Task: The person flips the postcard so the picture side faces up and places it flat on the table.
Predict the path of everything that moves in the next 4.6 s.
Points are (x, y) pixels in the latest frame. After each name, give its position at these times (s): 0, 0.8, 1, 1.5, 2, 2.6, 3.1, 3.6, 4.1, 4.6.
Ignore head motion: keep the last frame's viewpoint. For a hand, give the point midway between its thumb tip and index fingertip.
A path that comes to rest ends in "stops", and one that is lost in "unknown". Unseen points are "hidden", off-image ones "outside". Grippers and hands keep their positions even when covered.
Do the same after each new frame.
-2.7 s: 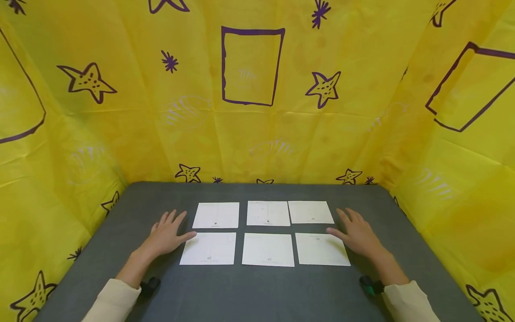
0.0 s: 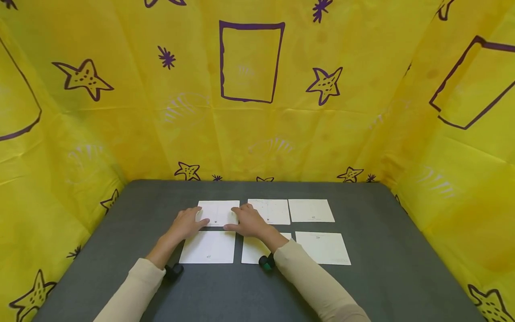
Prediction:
left hand: (200, 217) (196, 215) (193, 218) (190, 218) (187, 218) (188, 208) (188, 203) (189, 201) (190, 201) (193, 203)
right hand: (224, 220) (227, 219) (228, 219) (233, 218) (236, 216) (234, 212) (236, 208) stops

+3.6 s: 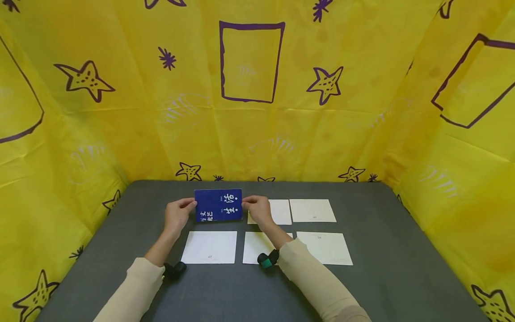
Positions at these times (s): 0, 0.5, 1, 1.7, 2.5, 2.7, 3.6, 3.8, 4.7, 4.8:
left hand: (190, 201) (191, 202) (194, 203) (195, 208) (196, 209) (203, 205) (235, 209) (240, 211) (249, 214) (250, 214)
right hand: (238, 204) (239, 204) (239, 206) (240, 209) (239, 209) (244, 206) (277, 204) (281, 207) (284, 211) (284, 211)

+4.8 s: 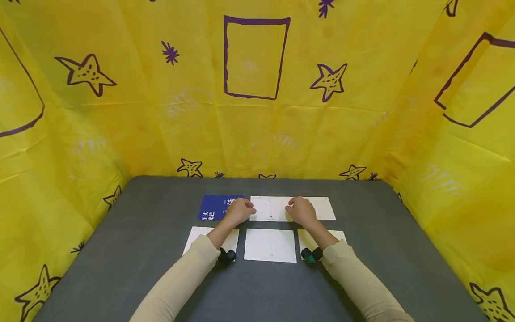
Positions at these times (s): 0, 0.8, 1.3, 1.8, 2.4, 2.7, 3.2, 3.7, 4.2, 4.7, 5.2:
blue postcard with small white text: (271, 208) (271, 208) (269, 209) (271, 206) (269, 203) (269, 200) (269, 198) (269, 199) (270, 200) (269, 201) (268, 205)
left hand: (251, 211) (251, 212) (246, 210) (245, 212) (244, 207) (244, 201) (244, 196) (245, 195) (245, 196) (245, 198) (244, 205)
right hand: (285, 208) (284, 208) (289, 210) (290, 207) (290, 204) (289, 202) (290, 199) (290, 197) (290, 197) (289, 198) (286, 203)

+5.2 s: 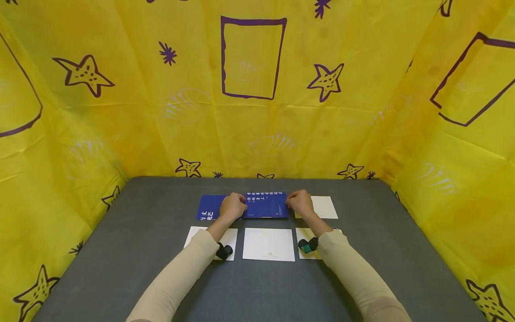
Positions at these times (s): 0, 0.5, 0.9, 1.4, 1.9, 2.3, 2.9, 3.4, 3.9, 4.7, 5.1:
left hand: (242, 205) (242, 207) (242, 207) (244, 205) (269, 203) (287, 206) (296, 209) (297, 211) (294, 212) (291, 209) (292, 208)
right hand: (284, 203) (284, 206) (284, 207) (287, 203) (304, 201) (316, 203) (327, 207) (328, 207) (333, 210) (332, 209) (333, 205)

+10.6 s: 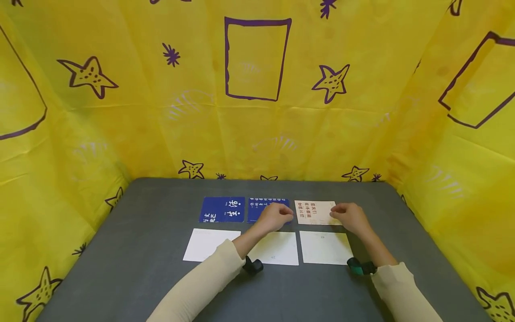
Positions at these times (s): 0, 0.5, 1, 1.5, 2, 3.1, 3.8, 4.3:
left hand: (290, 217) (263, 219) (236, 228) (203, 237) (187, 244) (190, 246) (184, 246) (183, 247)
right hand: (330, 215) (310, 216) (285, 219) (254, 236) (239, 246) (230, 252) (238, 247) (237, 243)

